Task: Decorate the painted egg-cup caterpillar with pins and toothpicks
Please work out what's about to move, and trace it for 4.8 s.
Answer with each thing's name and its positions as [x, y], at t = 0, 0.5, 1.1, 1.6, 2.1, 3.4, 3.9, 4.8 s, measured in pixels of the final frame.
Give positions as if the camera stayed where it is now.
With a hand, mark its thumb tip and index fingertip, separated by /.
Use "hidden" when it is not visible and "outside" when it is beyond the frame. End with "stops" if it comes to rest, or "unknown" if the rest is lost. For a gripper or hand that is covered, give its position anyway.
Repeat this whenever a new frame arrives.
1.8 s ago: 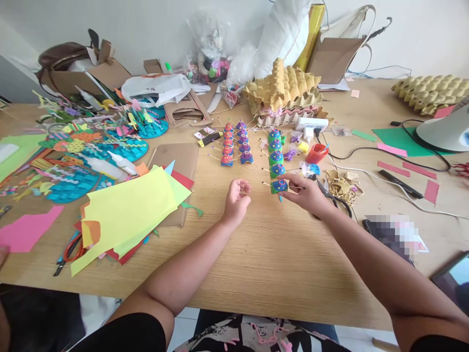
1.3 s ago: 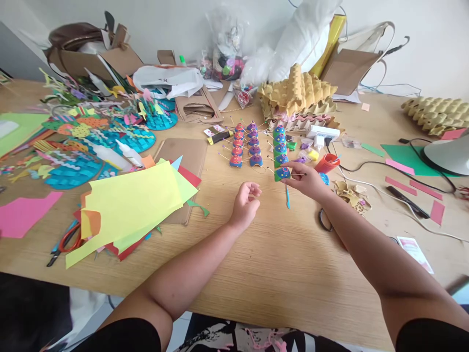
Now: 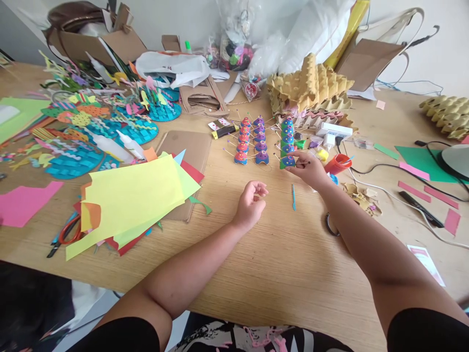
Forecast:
green and blue egg-cup caterpillar: [288, 143] [288, 143] [284, 143] [286, 142] [286, 143] [276, 146] stops
right hand: [284, 167]/[287, 155] [283, 166]/[287, 156] [280, 168]/[283, 156] [281, 165]/[284, 155] [282, 168]/[284, 157] [271, 169]/[273, 159] [270, 169]/[272, 158] [295, 160]/[299, 157]

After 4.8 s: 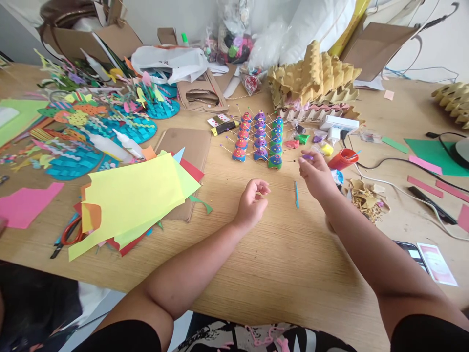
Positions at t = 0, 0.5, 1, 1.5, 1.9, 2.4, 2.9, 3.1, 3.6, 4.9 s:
left hand: [264, 203]/[266, 187] [282, 204]/[282, 200] [284, 207]/[282, 206] [281, 202]/[277, 202] [280, 200]/[277, 199] [279, 201]/[275, 212] [280, 204]/[279, 212] [278, 201]/[281, 203] [277, 198]/[278, 196] [276, 199]/[280, 195]
right hand: [299, 156]/[302, 153] [319, 185]/[287, 177] [310, 198]/[285, 181] [304, 203]/[287, 192] [292, 207]/[279, 202] [278, 213]/[278, 205] [278, 211]/[277, 213] [312, 197]/[308, 205] [358, 188]/[367, 200] [308, 89]/[314, 81]

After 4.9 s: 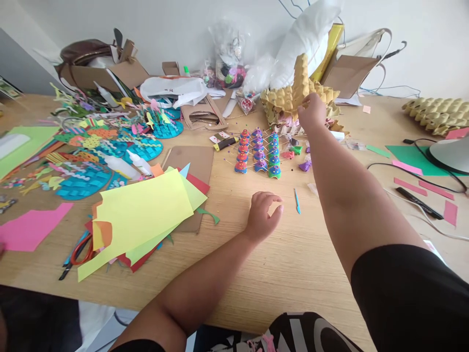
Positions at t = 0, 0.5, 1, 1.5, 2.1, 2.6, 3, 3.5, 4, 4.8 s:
yellow egg carton strip: [300, 82] [285, 103] [255, 199] [249, 207] stops
left hand: [279, 206]/[282, 202] [278, 199]/[271, 188] [280, 203]/[272, 193] [283, 207]/[273, 198] stops
right hand: [297, 109]/[302, 103] [306, 159]/[313, 152] [309, 213]/[306, 207] [285, 184]/[294, 178] [278, 179]/[284, 168] [275, 177]/[278, 169] [275, 177]/[276, 167] [273, 177]/[275, 166] stops

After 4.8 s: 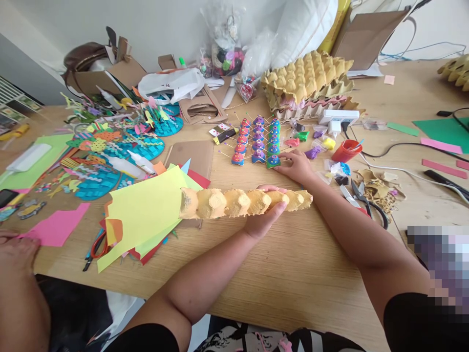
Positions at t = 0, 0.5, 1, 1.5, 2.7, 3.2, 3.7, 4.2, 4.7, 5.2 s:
yellow egg carton strip: [246, 202] [245, 203] [244, 196] [243, 196] [243, 195] [243, 194] [245, 192] [249, 170] [245, 169] [236, 167]
black-handled scissors: [368, 205] [368, 205] [368, 205] [368, 205] [368, 205] [397, 229] [364, 208] [353, 209] [336, 218] [309, 222]
red utility knife: hidden [359, 206] [359, 206] [366, 219] [378, 193] [381, 201] stops
left hand: [286, 201]/[277, 191] [287, 201]/[277, 191] [282, 197]/[273, 189] [282, 199]/[274, 190] [283, 199]/[274, 191] [279, 196]/[272, 188] [279, 196]/[271, 185] [275, 191]/[275, 181] [261, 187]/[263, 180] [248, 183]/[251, 169]
right hand: [274, 167]/[276, 157] [274, 168]/[276, 156] [328, 167]/[327, 170] [357, 214]/[360, 205] [346, 208]/[350, 199] [370, 212]/[370, 198] [317, 189]/[321, 181] [306, 202]/[312, 186] [298, 210]/[304, 196] [292, 213]/[291, 204]

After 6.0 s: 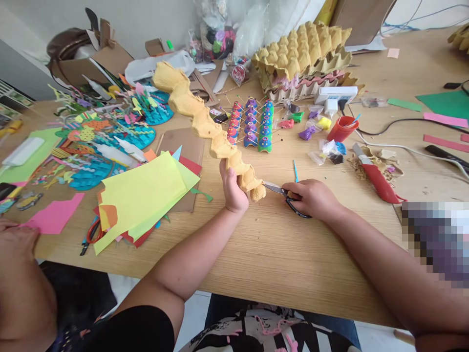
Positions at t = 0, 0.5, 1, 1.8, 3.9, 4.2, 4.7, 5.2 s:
yellow egg carton strip: [220, 138] [218, 133] [221, 131] [224, 127] hidden [268, 92] [346, 105] [346, 110]
black-handled scissors: [287, 195] [287, 197] [286, 198] [287, 198] [292, 188] [292, 186] [290, 192] [292, 195]
right hand: [284, 197]/[280, 191] [283, 200]/[285, 195] [283, 200]/[284, 196] [282, 202]/[284, 197] [286, 189]/[290, 184] [286, 187]/[292, 183] [281, 193]/[286, 192] [280, 197]/[286, 196]

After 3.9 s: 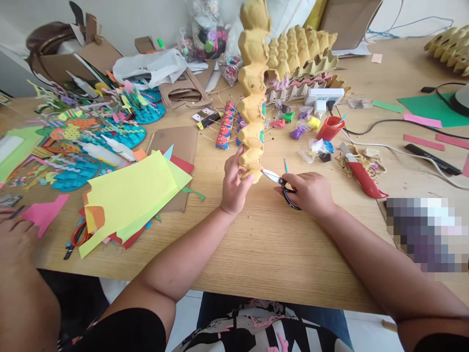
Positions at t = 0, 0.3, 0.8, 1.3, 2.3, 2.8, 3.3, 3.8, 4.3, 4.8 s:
yellow egg carton strip: hidden [257, 90] [330, 104] [331, 109] [316, 148] [315, 146] [313, 148] [310, 152] [306, 161] [303, 163]
black-handled scissors: [283, 185] [283, 183] [282, 189] [283, 192] [283, 195] stops
right hand: [277, 186]/[282, 181] [277, 184]/[283, 181] [272, 190]/[278, 189] [271, 194]/[278, 193] [268, 201]/[276, 200] [269, 201]/[276, 200] [268, 200]/[277, 200] stops

